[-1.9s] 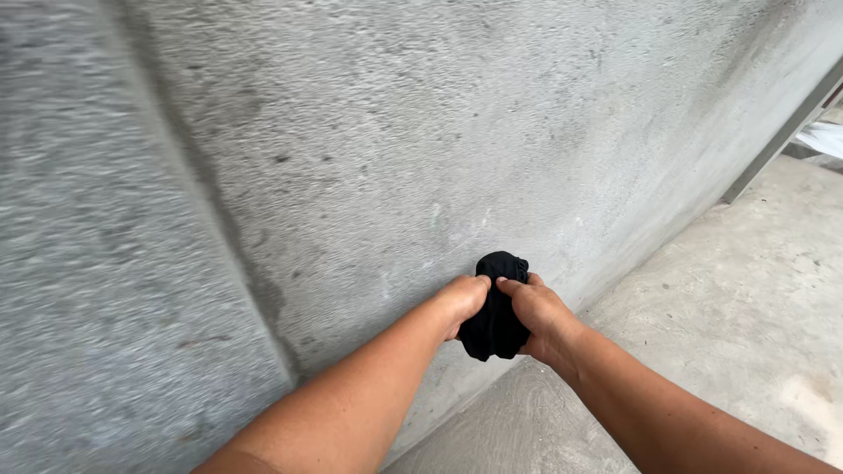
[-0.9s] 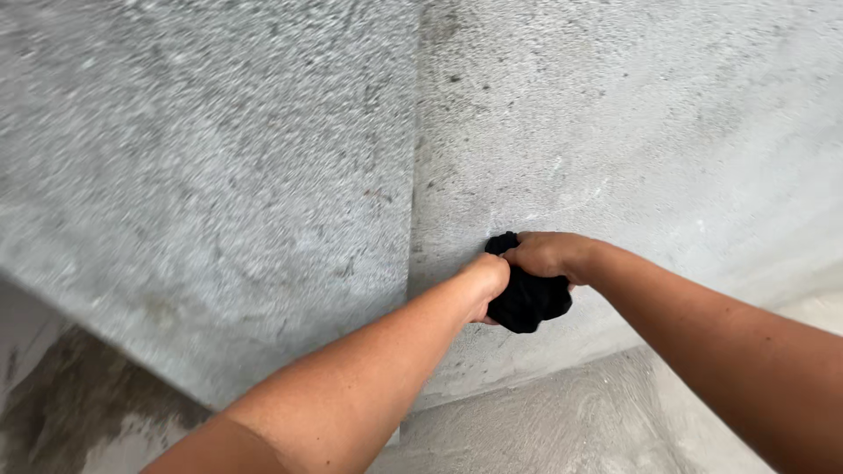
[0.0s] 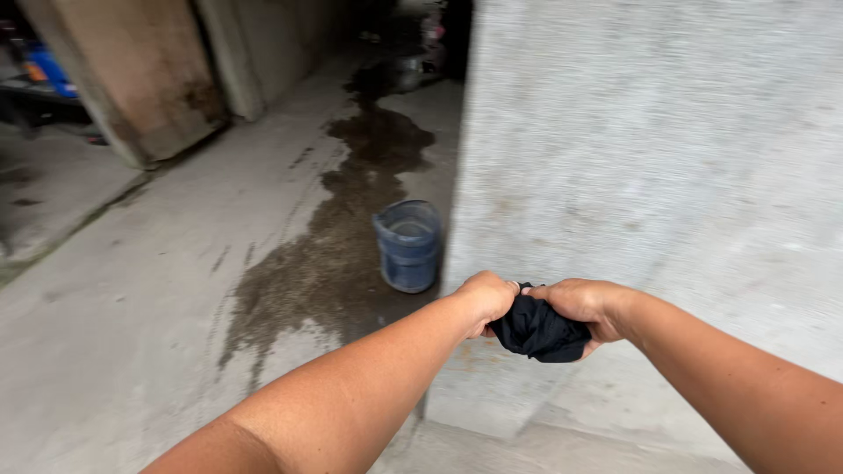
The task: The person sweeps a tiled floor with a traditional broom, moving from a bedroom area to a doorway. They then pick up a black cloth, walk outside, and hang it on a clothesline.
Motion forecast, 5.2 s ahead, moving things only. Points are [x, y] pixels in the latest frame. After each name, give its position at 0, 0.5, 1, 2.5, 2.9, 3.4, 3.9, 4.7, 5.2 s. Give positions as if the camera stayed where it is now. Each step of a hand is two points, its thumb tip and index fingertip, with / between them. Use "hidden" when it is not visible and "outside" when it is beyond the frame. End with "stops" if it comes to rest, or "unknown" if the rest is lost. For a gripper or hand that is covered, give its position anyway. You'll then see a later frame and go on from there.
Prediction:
black cloth: [539, 328] [304, 250] [215, 159] [187, 25] [225, 10] [276, 1] outside outside outside
left hand: [517, 280]/[517, 300] [293, 219]/[277, 233] [190, 142]/[197, 156] [172, 9]/[179, 19] outside/[223, 1] outside outside outside outside
right hand: [525, 288]/[526, 323] [300, 213]/[301, 230] [202, 132]/[213, 148] [193, 11]/[198, 19] outside/[237, 10] outside/[283, 0] outside outside outside

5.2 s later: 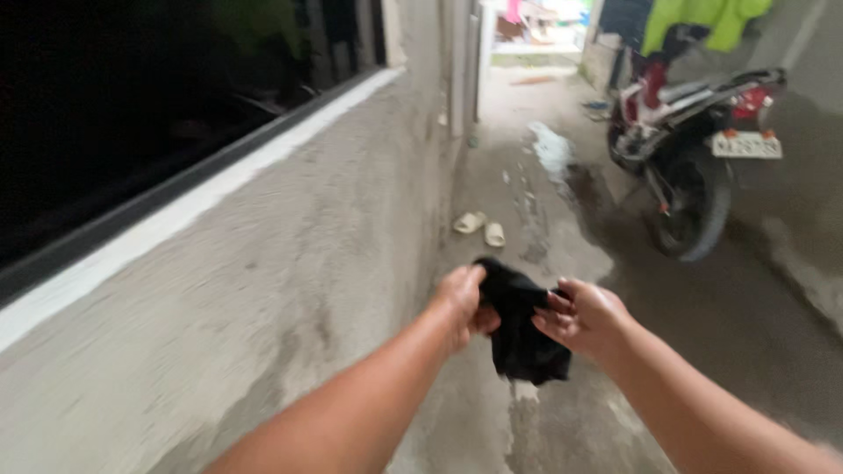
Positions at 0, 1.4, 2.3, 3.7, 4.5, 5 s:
black cloth: [523, 324] [537, 107] [565, 78] [528, 58] [529, 52] [536, 49]
left hand: [481, 260]/[490, 268] [513, 114]/[513, 117] [552, 72]/[547, 85] [520, 52]/[525, 54] [523, 44]/[523, 49] [522, 45]/[519, 48]
right hand: [567, 278]/[558, 286] [555, 93]/[551, 100] [576, 68]/[569, 74] [537, 54]/[537, 56] [534, 47]/[532, 50] [540, 42]/[538, 45]

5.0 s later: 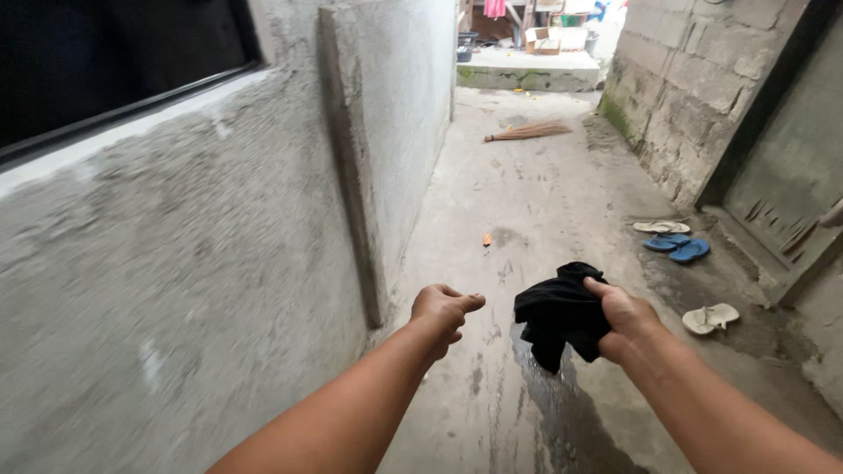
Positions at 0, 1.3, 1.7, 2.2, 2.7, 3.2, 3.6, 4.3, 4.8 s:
black cloth: [562, 313] [566, 131] [616, 117] [701, 109] [753, 96] [839, 69] outside outside outside
left hand: [481, 298]/[464, 305] [567, 124]/[561, 125] [619, 110]/[616, 112] [702, 99]/[700, 105] [759, 85]/[751, 92] [842, 58]/outside outside outside outside
right hand: [585, 278]/[570, 285] [595, 134]/[594, 143] [655, 123]/[652, 129] [736, 124]/[728, 130] [794, 100]/[791, 106] outside outside outside outside

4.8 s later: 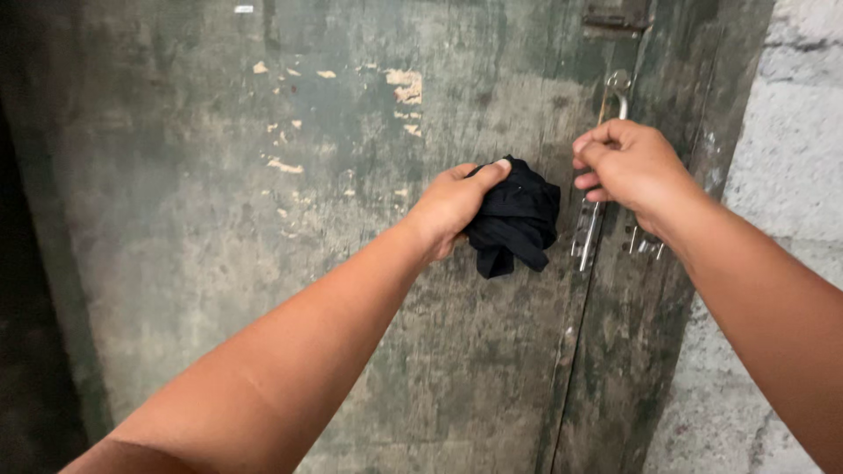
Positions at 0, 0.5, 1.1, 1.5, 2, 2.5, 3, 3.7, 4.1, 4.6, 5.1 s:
black cloth: [514, 216] [528, 246] [475, 414] [419, 445] outside hidden hidden hidden hidden hidden hidden
left hand: [505, 165]/[507, 184] [512, 187]/[517, 207] [440, 251]/[421, 255] [435, 234]/[416, 241] outside/[386, 471] unknown
right hand: [583, 147]/[578, 152] [547, 208]/[540, 208] [493, 293]/[496, 305] [463, 315]/[455, 316] outside unknown

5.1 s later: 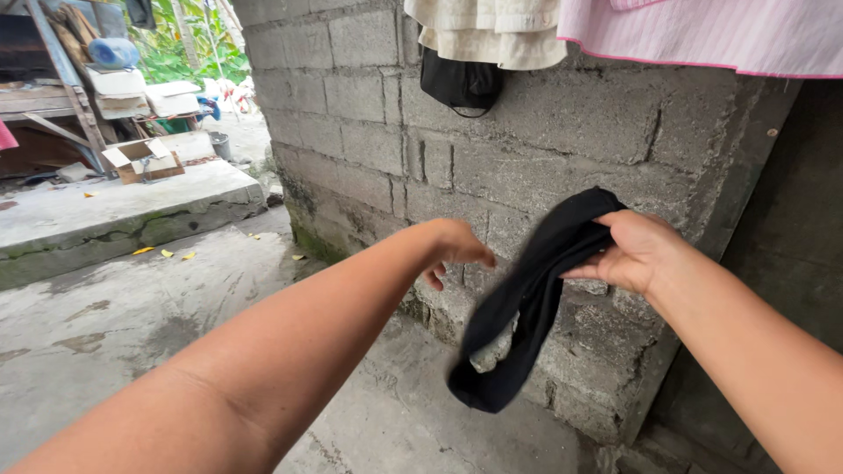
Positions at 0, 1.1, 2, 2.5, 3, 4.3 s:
black cloth: [533, 283] [731, 300] outside outside [584, 226] [335, 155]
left hand: [497, 263]/[475, 250] [696, 256]/[705, 252] outside outside [576, 185]/[570, 183] [340, 126]/[336, 139]
right hand: [587, 210]/[568, 218] [836, 322]/[831, 329] outside outside [603, 244]/[603, 247] [354, 103]/[356, 100]

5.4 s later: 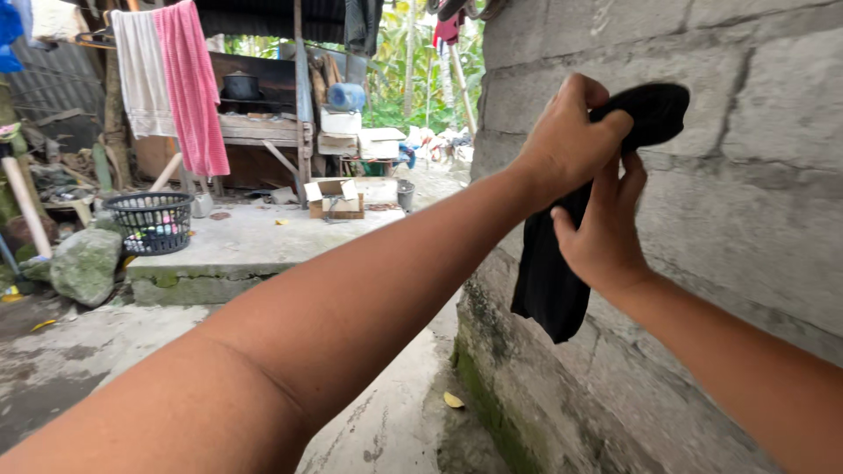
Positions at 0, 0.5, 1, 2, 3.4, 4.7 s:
black cloth: [573, 211] [491, 171] [487, 149] [469, 187] [425, 157] [403, 146]
left hand: [620, 114]/[595, 93] [497, 119]/[497, 102] [435, 148]/[435, 140] [451, 183]/[452, 179] [419, 146]/[418, 150] [397, 133]/[397, 136]
right hand: [557, 210]/[612, 132] [482, 164]/[517, 120] [487, 159]/[516, 119] [466, 195]/[478, 157] [423, 157]/[429, 137] [403, 137]/[408, 128]

